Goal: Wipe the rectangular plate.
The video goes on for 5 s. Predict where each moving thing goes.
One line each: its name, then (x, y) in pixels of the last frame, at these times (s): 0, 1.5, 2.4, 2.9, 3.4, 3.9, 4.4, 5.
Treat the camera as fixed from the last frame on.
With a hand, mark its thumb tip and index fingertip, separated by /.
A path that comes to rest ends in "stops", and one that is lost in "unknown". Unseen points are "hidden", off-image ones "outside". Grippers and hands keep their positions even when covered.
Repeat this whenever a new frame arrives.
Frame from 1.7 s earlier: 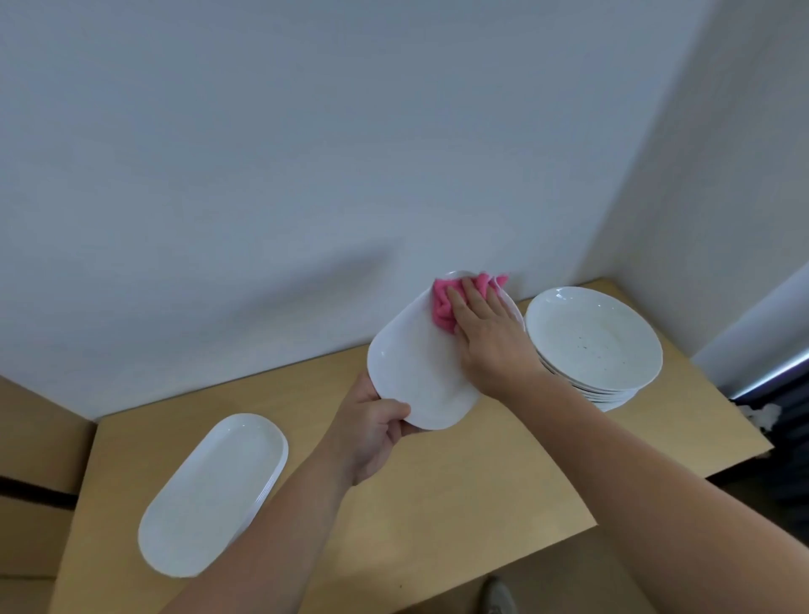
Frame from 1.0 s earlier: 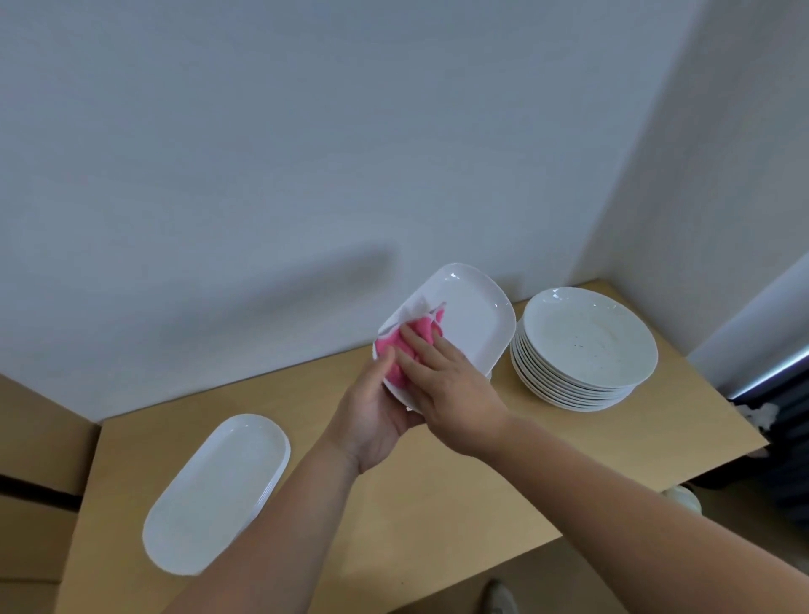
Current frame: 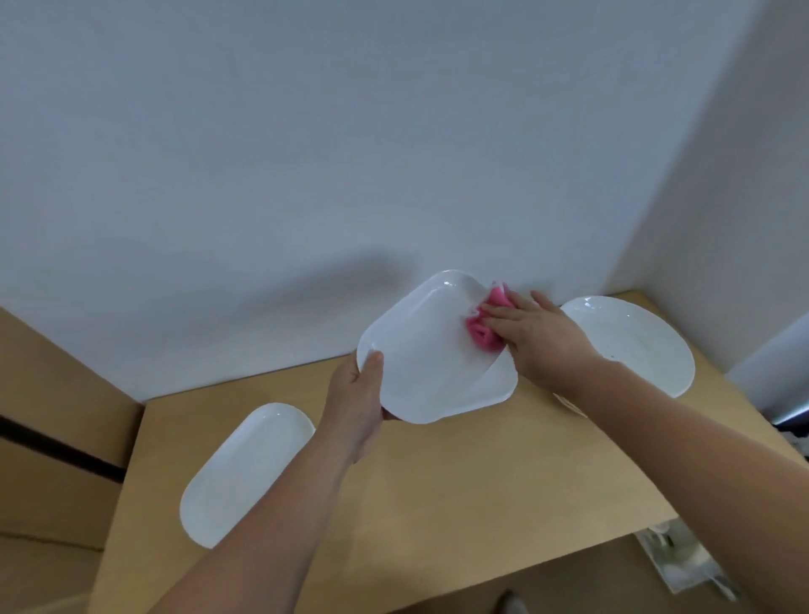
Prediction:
pink cleaning cloth: (488, 320) (337, 380) (346, 382) (371, 378) (481, 374) (502, 385) (501, 386) (455, 481)
white rectangular plate: (432, 346) (231, 468) (251, 468) (257, 469) (245, 472) stops
white rectangular plate: (489, 386) (489, 386) (489, 386) (489, 386) (489, 386) (457, 372) (440, 383) (425, 498)
left hand: (376, 349)/(396, 342) (155, 497)/(178, 500) (180, 503)/(186, 528) (195, 479)/(178, 481) (391, 384)/(390, 389) (405, 397)/(412, 403) (410, 424)/(420, 391) (393, 543)/(406, 490)
right hand: (509, 334)/(474, 314) (353, 380)/(322, 369) (359, 385)/(331, 377) (386, 381)/(357, 369) (496, 380)/(471, 360) (517, 392)/(492, 371) (515, 393)/(489, 372) (466, 489)/(445, 465)

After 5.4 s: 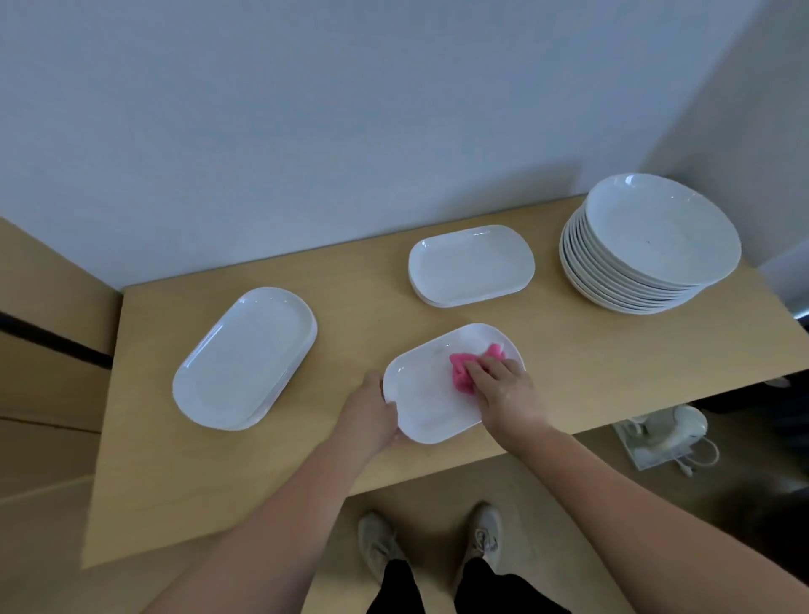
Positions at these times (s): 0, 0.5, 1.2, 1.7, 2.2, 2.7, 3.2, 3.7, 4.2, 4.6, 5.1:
pink cleaning cloth: (470, 368) (411, 388) (444, 417) (504, 354) (426, 383) (479, 406) (520, 345) (455, 320) (416, 328) stops
white rectangular plate: (451, 382) (463, 386) (463, 392) (470, 389) (465, 390) (462, 392) (433, 373) (266, 337) (226, 359) (240, 352) (248, 356)
left hand: (391, 403)/(397, 388) (396, 400)/(408, 385) (393, 384)/(410, 376) (388, 387)/(402, 358) (389, 393)/(413, 373) (384, 395)/(409, 366) (374, 391)/(393, 371) (186, 383)/(205, 351) (153, 413)/(183, 386) (164, 400)/(181, 369) (166, 402)/(191, 378)
right hand: (483, 394)/(469, 365) (408, 408)/(397, 368) (462, 433)/(423, 420) (496, 374)/(486, 335) (432, 416)/(405, 377) (494, 423)/(453, 418) (536, 361)/(504, 332) (461, 319)/(436, 300) (429, 328)/(401, 305) (432, 331)/(404, 305) (429, 324)/(403, 302)

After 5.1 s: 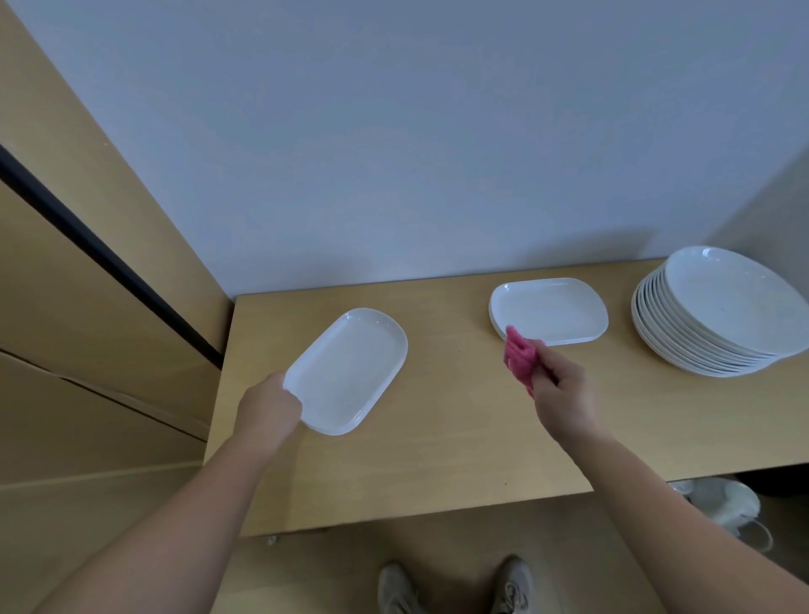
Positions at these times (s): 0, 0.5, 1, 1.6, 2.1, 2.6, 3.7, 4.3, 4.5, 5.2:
pink cleaning cloth: (520, 357) (576, 347) (633, 330) (635, 347) (648, 353) (657, 340) (553, 384) (494, 420) (505, 433) (581, 391)
white rectangular plate: (549, 311) (549, 311) (549, 313) (553, 312) (556, 311) (551, 312) (531, 415) (536, 417) (540, 424) (544, 418)
left hand: (279, 401)/(298, 382) (427, 332)/(422, 323) (495, 317)/(491, 327) (491, 325)/(506, 332) (493, 322)/(507, 323) (488, 333)/(504, 329) (465, 428)/(482, 424) (467, 395)/(475, 417) (469, 400)/(470, 411) (471, 402)/(479, 388)
right hand: (531, 360)/(508, 337) (584, 352)/(564, 325) (639, 335)/(624, 314) (645, 354)/(623, 330) (659, 359)/(637, 330) (665, 351)/(648, 323) (548, 408)/(545, 368) (492, 437)/(473, 408) (524, 455)/(490, 433) (570, 405)/(565, 370)

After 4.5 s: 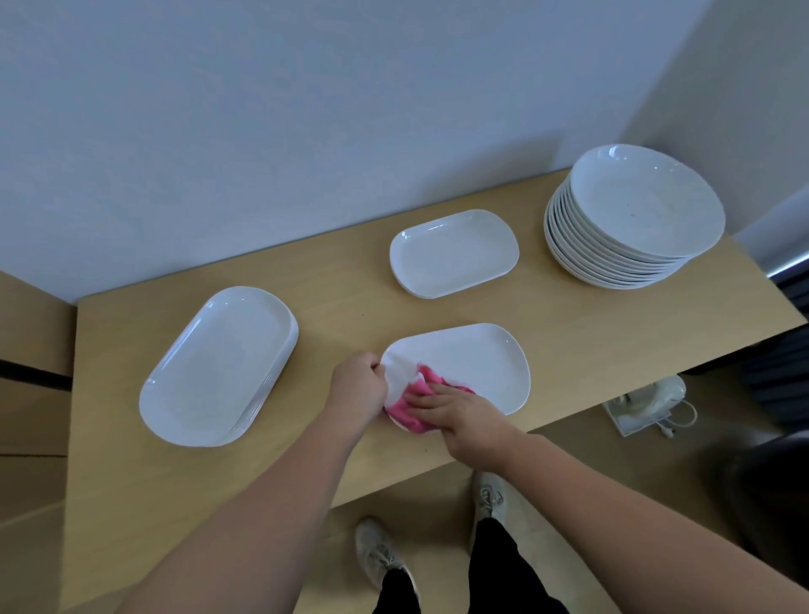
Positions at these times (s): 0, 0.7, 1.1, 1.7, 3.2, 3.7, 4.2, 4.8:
pink cleaning cloth: (418, 396) (497, 331) (446, 340) (426, 390) (401, 259) (353, 271) (361, 276) (430, 263)
white rectangular plate: (456, 376) (461, 367) (458, 366) (459, 365) (250, 334) (198, 365) (220, 365) (214, 364)
left hand: (377, 367)/(381, 378) (379, 370)/(389, 350) (379, 371)/(402, 365) (388, 354)/(393, 360) (155, 375)/(179, 358) (110, 411)/(128, 403) (120, 408)/(143, 414) (250, 312)/(241, 301)
right hand: (441, 415)/(402, 399) (487, 349)/(479, 312) (450, 369)/(426, 326) (458, 413)/(407, 398) (429, 290)/(395, 259) (387, 298)/(348, 272) (394, 301)/(356, 277) (459, 288)/(425, 261)

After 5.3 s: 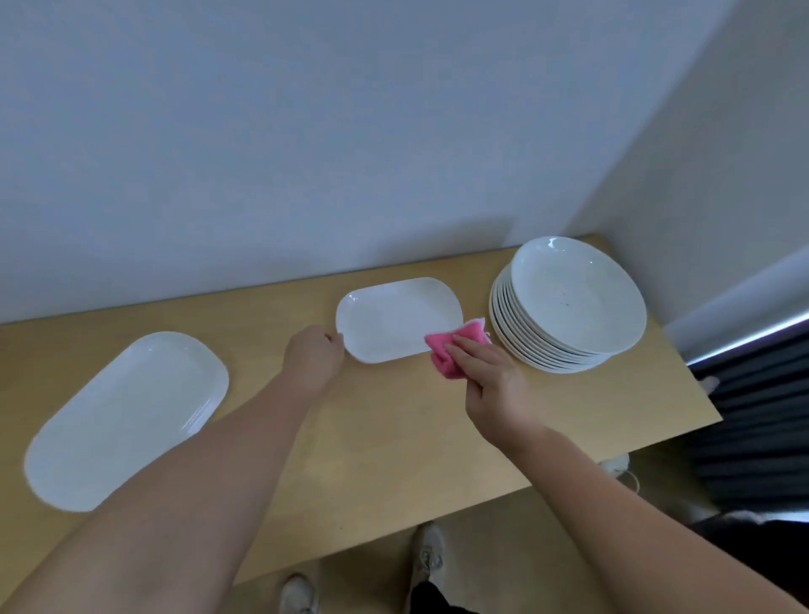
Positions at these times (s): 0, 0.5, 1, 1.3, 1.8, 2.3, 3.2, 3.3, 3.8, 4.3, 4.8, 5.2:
pink cleaning cloth: (453, 348) (471, 359) (494, 361) (474, 382) (427, 392) (424, 390) (344, 435) (346, 445) (429, 436) (429, 393) (356, 425) (390, 422)
white rectangular plate: (399, 319) (403, 317) (401, 319) (387, 393) (383, 428) (381, 429) (387, 430) (388, 429) (385, 431) (389, 428) (387, 434) (393, 453)
left hand: (333, 338)/(331, 359) (340, 338)/(348, 358) (337, 350)/(342, 356) (321, 421)/(327, 425) (316, 457)/(322, 467) (300, 448)/(329, 426) (317, 407)/(316, 417) (315, 407)/(316, 419) (310, 416)/(323, 420) (311, 410)/(330, 409) (322, 388)/(325, 427) (327, 427)/(322, 435)
right hand: (477, 379)/(447, 346) (499, 391)/(472, 358) (516, 394)/(491, 358) (495, 418)/(471, 379) (435, 422)/(423, 395) (418, 414)/(412, 370) (349, 466)/(316, 438) (368, 477)/(324, 459) (442, 452)/(406, 446) (413, 416)/(396, 377) (353, 458)/(314, 429) (405, 440)/(373, 430)

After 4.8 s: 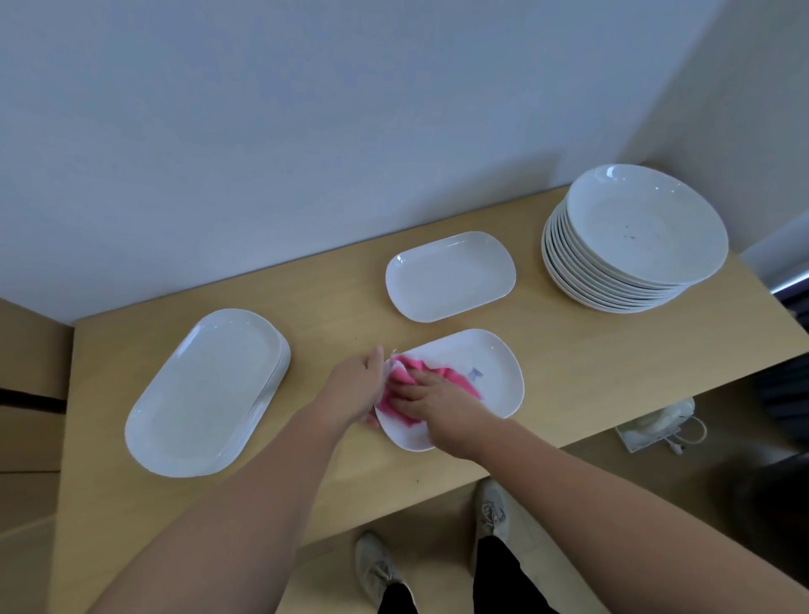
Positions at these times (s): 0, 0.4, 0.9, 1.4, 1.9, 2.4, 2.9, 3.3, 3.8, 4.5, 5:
pink cleaning cloth: (417, 384) (454, 376) (489, 362) (456, 306) (385, 330) (377, 337) (441, 340) (530, 347) (532, 343) (482, 301) (435, 339)
white rectangular plate: (450, 389) (458, 407) (455, 404) (330, 330) (202, 385) (207, 387) (201, 392) stops
white rectangular plate: (450, 276) (450, 276) (450, 276) (450, 276) (450, 276) (450, 276) (450, 276) (457, 269) (475, 316) (470, 329) (473, 327)
left hand: (380, 350)/(388, 387) (390, 387)/(386, 395) (374, 419)/(386, 415) (243, 392)/(265, 390) (127, 471)/(147, 444) (139, 479)/(135, 462) (257, 357)/(263, 358) (394, 308)/(406, 311) (408, 372)/(423, 368) (400, 359)/(410, 356) (400, 325)/(407, 336)
right hand: (419, 415)/(377, 390) (472, 392)/(438, 385) (481, 342)/(463, 336) (466, 291)/(431, 264) (393, 314)/(355, 299) (380, 320)/(342, 310) (449, 327)/(409, 314) (530, 332)/(505, 312) (535, 334)/(507, 313) (475, 332)/(472, 287) (439, 365)/(410, 340)

